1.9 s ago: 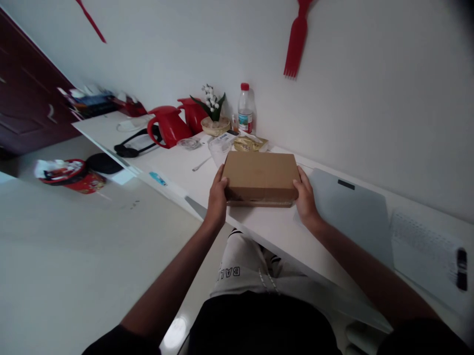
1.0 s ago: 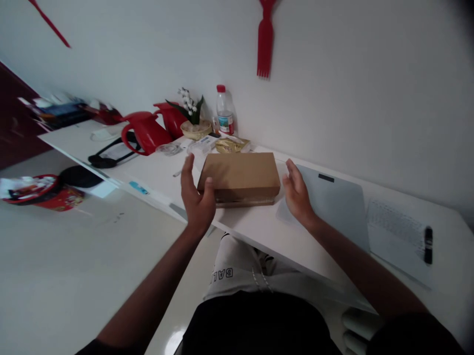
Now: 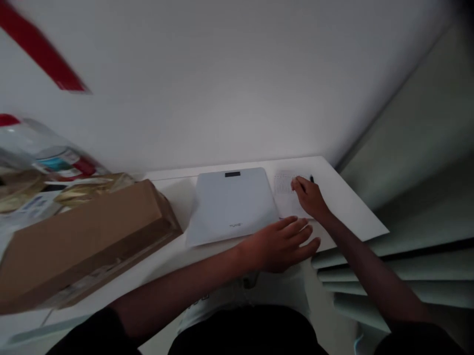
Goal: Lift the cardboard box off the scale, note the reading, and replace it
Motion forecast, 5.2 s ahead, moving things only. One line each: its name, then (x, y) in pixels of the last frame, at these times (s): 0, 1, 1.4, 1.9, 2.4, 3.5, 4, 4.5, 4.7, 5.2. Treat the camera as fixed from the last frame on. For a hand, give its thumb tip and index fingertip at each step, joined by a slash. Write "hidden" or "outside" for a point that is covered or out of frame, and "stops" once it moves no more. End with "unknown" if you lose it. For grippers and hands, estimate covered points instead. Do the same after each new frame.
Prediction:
black pen: (313, 181) (316, 188) (298, 175) (303, 187) (298, 188) stops
left hand: (300, 252)/(318, 242) (312, 251)/(320, 233) (313, 250)/(320, 232) (314, 250)/(321, 231) (314, 249)/(318, 234) stops
right hand: (294, 180)/(294, 192) (315, 185)/(310, 180) (292, 174)/(296, 170) (283, 182)/(288, 188) (277, 188)/(285, 193) (280, 186)/(286, 194) stops

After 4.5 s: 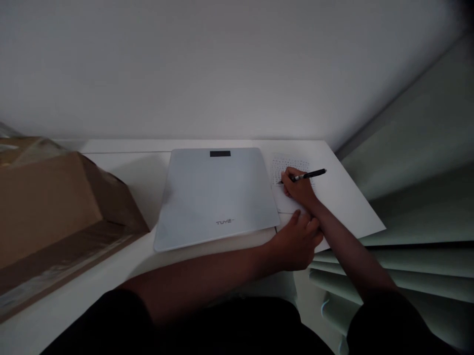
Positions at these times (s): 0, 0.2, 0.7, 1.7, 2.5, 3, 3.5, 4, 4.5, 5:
brown cardboard box: (62, 224) (62, 224) (62, 224) (62, 224) (62, 224) (62, 224) (62, 224) (4, 248) (8, 248) outside
black pen: (304, 177) (303, 176) (304, 174) (299, 168) stops
left hand: (314, 247)/(319, 233) (314, 247)/(320, 233) (313, 247)/(319, 234) (310, 248)/(321, 230) (304, 262)/(310, 250) (178, 285)/(189, 252) unknown
right hand: (281, 173)/(286, 183) (282, 173)/(287, 182) (282, 174)/(286, 183) (306, 172)/(307, 167) (312, 162)/(303, 161) (279, 164)/(268, 153) (89, 196)/(114, 166) (50, 219)/(86, 194) (77, 211)/(85, 198) (65, 213)/(70, 198)

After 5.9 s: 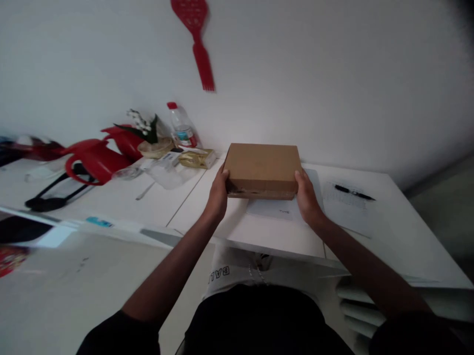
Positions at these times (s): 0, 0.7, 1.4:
brown cardboard box: (262, 171) (292, 180) (292, 182)
left hand: (227, 170)/(233, 162) (261, 175)/(266, 167) (260, 178)/(263, 169)
right hand: (297, 170)/(289, 165) (328, 183)/(318, 177) (326, 183)/(318, 177)

